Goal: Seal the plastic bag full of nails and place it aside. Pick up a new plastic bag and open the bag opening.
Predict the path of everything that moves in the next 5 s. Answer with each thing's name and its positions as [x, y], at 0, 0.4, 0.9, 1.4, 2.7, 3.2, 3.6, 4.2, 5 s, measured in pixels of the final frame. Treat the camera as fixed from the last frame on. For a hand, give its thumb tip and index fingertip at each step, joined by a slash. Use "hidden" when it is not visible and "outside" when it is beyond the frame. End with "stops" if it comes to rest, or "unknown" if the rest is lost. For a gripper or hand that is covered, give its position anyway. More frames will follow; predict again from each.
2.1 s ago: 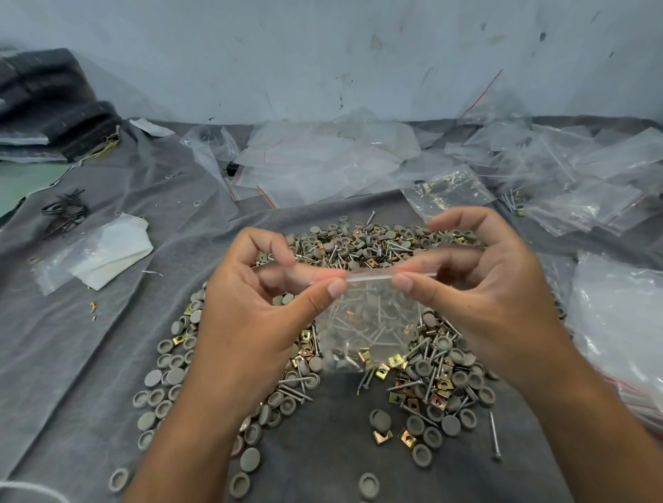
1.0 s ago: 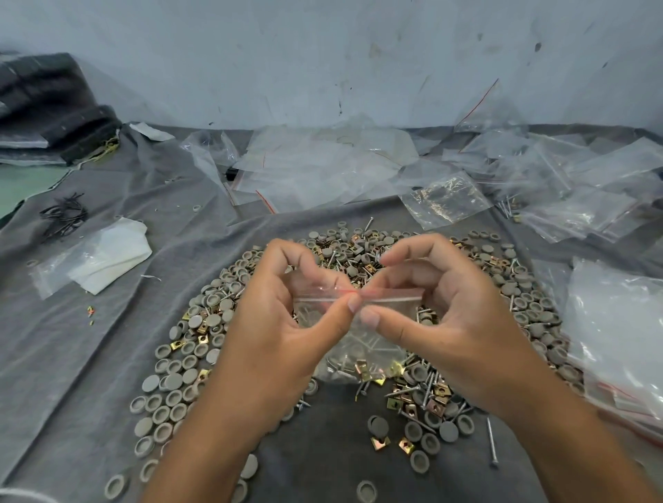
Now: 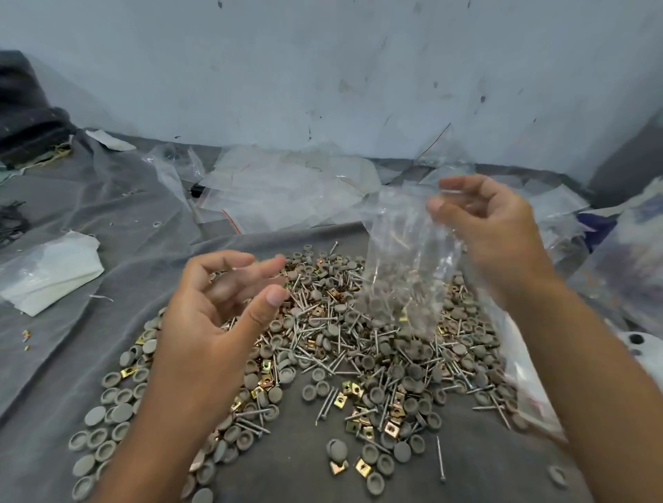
small clear zip bag with red strip: hidden hidden hidden [566, 364] [330, 290] [336, 305] [327, 318] [317, 313] [325, 323]
left hand: [279, 290]/[254, 265] [280, 285]/[265, 265] [292, 289]/[283, 272] [314, 309]/[303, 278] [320, 318]/[319, 329] [336, 340]/[325, 340] [297, 325]/[317, 329] [289, 324]/[314, 313] [288, 350]/[332, 331]
right hand: [427, 197]/[438, 180] [511, 154]/[515, 145] [549, 385]/[548, 382] [623, 458]/[578, 379] [360, 293]/[366, 295] [344, 336]/[331, 338] [342, 343]/[346, 330] [311, 464]/[325, 427] [329, 380]/[320, 373]

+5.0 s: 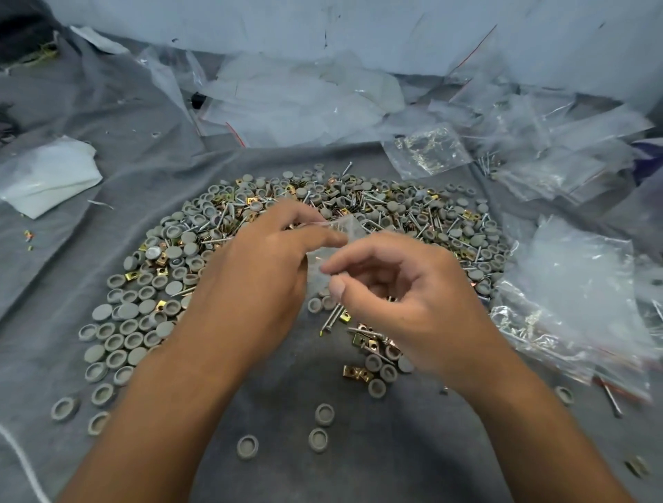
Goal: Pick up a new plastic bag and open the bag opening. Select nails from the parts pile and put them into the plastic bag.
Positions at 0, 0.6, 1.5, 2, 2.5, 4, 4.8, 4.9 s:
small clear zip bag with red strip: [334, 247] [324, 261] [327, 227] [335, 235] [345, 256] [344, 253] [351, 262] [354, 260]
grey plastic cap: [318, 440] [318, 440] [318, 440] [318, 440] [318, 440] hidden [385, 245] [393, 239]
bunch of grey plastic caps: hidden hidden [389, 367] [372, 349] [338, 263] hidden hidden hidden
left hand: [292, 258]/[341, 241] [336, 277]/[351, 249] [327, 259]/[323, 208] [338, 270]/[337, 216] [349, 277]/[352, 236] [342, 282]/[340, 227] [363, 295]/[360, 238] [362, 294]/[359, 235]
right hand: [335, 283]/[325, 274] [336, 262]/[340, 245] [391, 392]/[351, 359] [362, 352]/[354, 343] [342, 273]/[347, 237] [318, 375]/[321, 358] [357, 253]/[367, 226] [363, 239]/[388, 228]

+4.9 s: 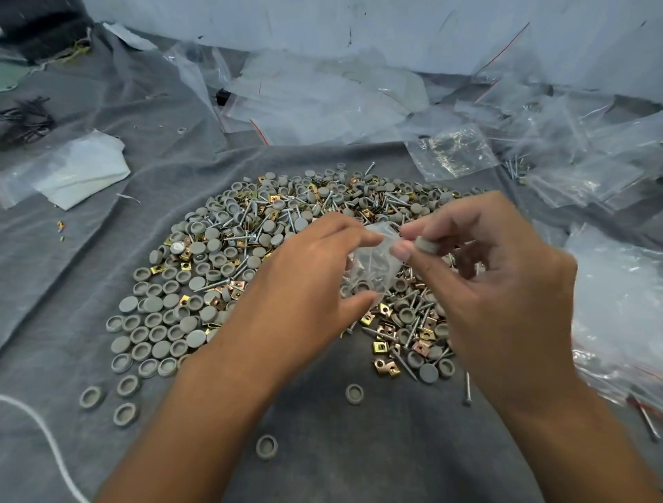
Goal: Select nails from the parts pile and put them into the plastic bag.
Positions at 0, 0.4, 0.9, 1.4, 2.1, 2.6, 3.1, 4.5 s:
small clear zip bag with red strip: [373, 261] [369, 257] [336, 243] [335, 243] [342, 247] [321, 221] [316, 221] [342, 244]
bunch of steel nails: hidden [353, 321] [353, 321] [355, 322] [362, 252] hidden hidden hidden
left hand: [388, 299]/[385, 238] [389, 289]/[384, 225] [344, 274]/[339, 217] [341, 274]/[338, 215] [355, 281]/[354, 224] [331, 247]/[319, 188] [327, 247]/[317, 187] [350, 267]/[348, 213]
right hand: [394, 243]/[421, 233] [382, 261]/[399, 235] [364, 322]/[369, 319] [345, 321]/[343, 316] [361, 257]/[362, 241] [334, 321]/[333, 303] [344, 305]/[343, 285] [346, 259]/[350, 237]

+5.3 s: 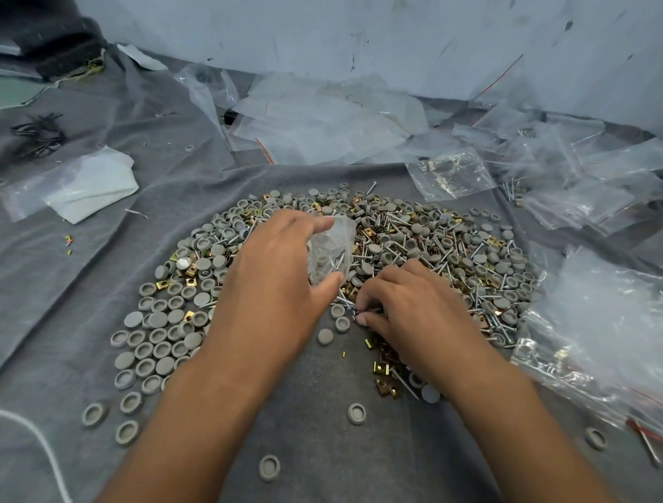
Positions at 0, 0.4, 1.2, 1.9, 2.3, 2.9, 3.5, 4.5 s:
small clear zip bag with red strip: [330, 249] [331, 252] [347, 264] [338, 247] [342, 247] [350, 255] [352, 255] [353, 250]
bunch of brass clips: hidden hidden hidden [385, 351] [387, 348] [396, 277] [366, 259] [415, 246]
left hand: [342, 274]/[332, 214] [345, 275]/[334, 213] [358, 287]/[349, 230] [344, 275]/[341, 216] [342, 274]/[346, 218] [351, 284]/[363, 224] [362, 285]/[371, 228] [361, 280]/[365, 220]
right hand: [346, 313]/[353, 303] [358, 289]/[362, 285] [366, 265]/[370, 247] [378, 362]/[366, 328] [373, 355]/[370, 330] [400, 272]/[380, 273] [375, 266]/[369, 238] [404, 240]/[385, 252]

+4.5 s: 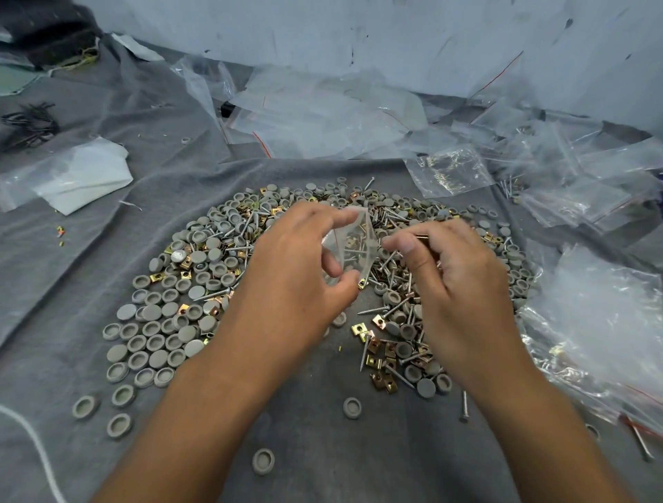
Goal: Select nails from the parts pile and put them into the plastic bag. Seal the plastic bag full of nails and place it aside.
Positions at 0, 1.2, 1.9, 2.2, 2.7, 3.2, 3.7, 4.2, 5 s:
small clear zip bag with red strip: [350, 244] [351, 244] [351, 247] [351, 245] [351, 246] [353, 252] [352, 245] [392, 254] [391, 265]
left hand: [358, 274]/[363, 213] [356, 275]/[366, 216] [354, 277]/[365, 216] [354, 277]/[364, 216] [354, 275]/[362, 215] [358, 276]/[366, 221] [351, 270]/[366, 212] [355, 197]/[357, 176] [383, 236]/[371, 216]
right hand: [402, 234]/[383, 245] [376, 240]/[402, 255] [381, 282]/[377, 266] [363, 343]/[350, 315] [361, 329]/[370, 321] [377, 244]/[368, 221] [393, 234]/[383, 222] [427, 205]/[425, 205] [426, 217]/[413, 221]

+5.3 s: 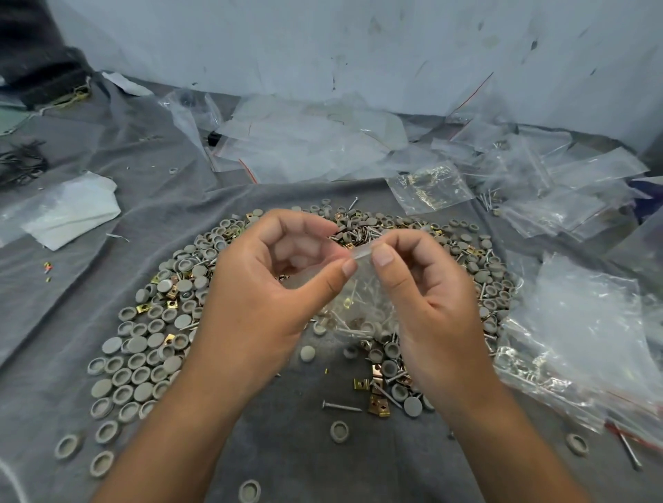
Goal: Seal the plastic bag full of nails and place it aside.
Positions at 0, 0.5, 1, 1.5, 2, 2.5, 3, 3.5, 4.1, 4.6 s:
small clear zip bag with red strip: [354, 292] [351, 293] [360, 290] [369, 290] [376, 291] [371, 303] [457, 233] hidden hidden hidden
empty clear zip bag: hidden hidden hidden hidden hidden hidden hidden [599, 325] [586, 304] [348, 255]
left hand: [358, 263]/[336, 228] [361, 260]/[323, 221] [349, 254]/[312, 220] [345, 257]/[304, 228] [348, 255]/[308, 219] [350, 279]/[303, 255] [320, 257]/[298, 206] [317, 224]/[296, 205] [350, 259]/[346, 237] [310, 253]/[314, 265]
right hand: [375, 250]/[365, 254] [372, 251]/[359, 253] [381, 249]/[373, 246] [381, 255]/[401, 240] [388, 257]/[415, 222] [370, 268]/[405, 221] [475, 150]/[494, 137] [585, 170]/[595, 160] [601, 269]/[572, 270] [392, 253]/[369, 249]

